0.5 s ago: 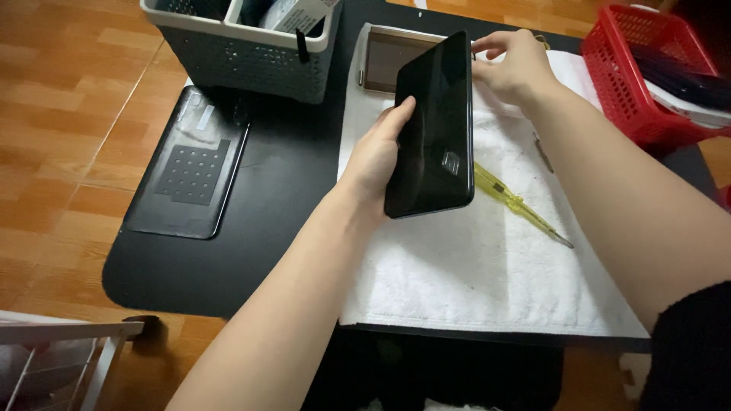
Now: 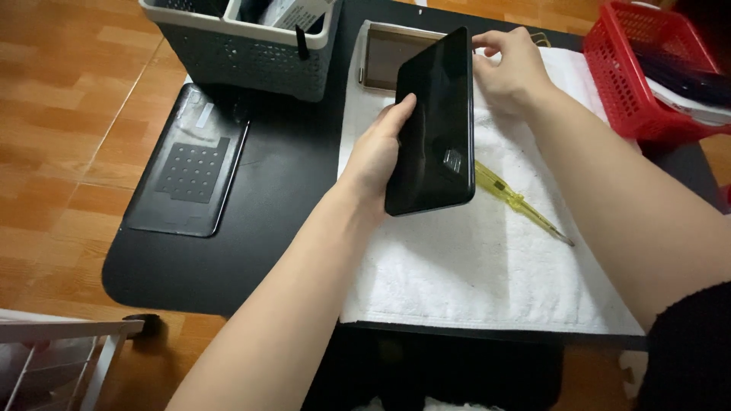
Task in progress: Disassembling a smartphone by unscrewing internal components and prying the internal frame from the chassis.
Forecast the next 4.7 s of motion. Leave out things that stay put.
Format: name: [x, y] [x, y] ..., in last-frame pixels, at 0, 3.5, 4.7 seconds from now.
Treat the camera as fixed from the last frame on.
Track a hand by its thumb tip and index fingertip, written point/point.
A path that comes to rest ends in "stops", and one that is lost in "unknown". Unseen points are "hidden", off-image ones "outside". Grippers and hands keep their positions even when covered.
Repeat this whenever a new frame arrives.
translucent yellow screwdriver: [512, 199] [512, 199] [620, 152]

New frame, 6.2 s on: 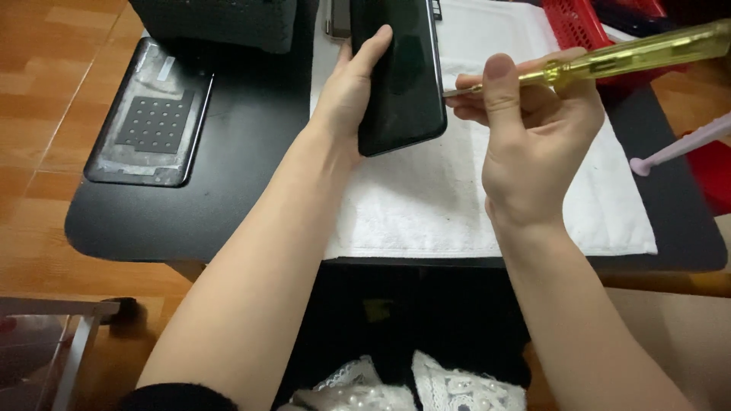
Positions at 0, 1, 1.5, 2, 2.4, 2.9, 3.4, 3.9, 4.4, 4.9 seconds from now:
black smartphone screen and chassis assembly: [401, 69] [411, 75] [409, 73] [427, 77] [466, 62] [554, 73] [559, 84] stops
black hollow inner phone frame: hidden [409, 89] [408, 87] [411, 91] [413, 93] [394, 64] [352, 97] [234, 129] [261, 155] [259, 133]
translucent yellow screwdriver: [594, 64] [610, 54] [519, 111] [510, 103] [502, 97] [490, 87] stops
left hand: [384, 29]/[381, 24] [402, 40]/[404, 39] [400, 36]/[402, 39] [405, 11]/[402, 32] [391, 36]/[414, 43] [349, 14]/[384, 21] [322, 42]/[343, 65] [259, 40]/[276, 101] [325, 137]/[299, 143] [314, 133]/[289, 156]
right hand: [496, 55]/[504, 69] [544, 48]/[544, 60] [518, 112]/[523, 129] [453, 77]/[437, 96] [489, 77]/[467, 80] [533, 90]/[506, 80] [552, 84]/[503, 87] [556, 89]/[502, 87] [544, 88]/[502, 88] [537, 92]/[503, 89]

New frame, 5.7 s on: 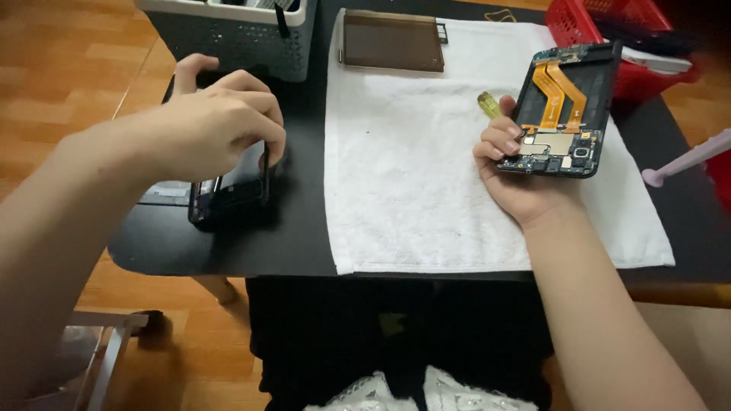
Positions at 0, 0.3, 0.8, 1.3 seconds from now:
black smartphone screen and chassis assembly: [560, 111] [557, 114] [572, 86] [419, 153]
left hand: [236, 136]/[266, 161] [227, 143]/[257, 181] [238, 103]/[272, 87] [402, 93]/[409, 99]
right hand: [544, 106]/[507, 103] [546, 103]/[507, 103] [541, 99]/[523, 95] [485, 126]/[483, 130]

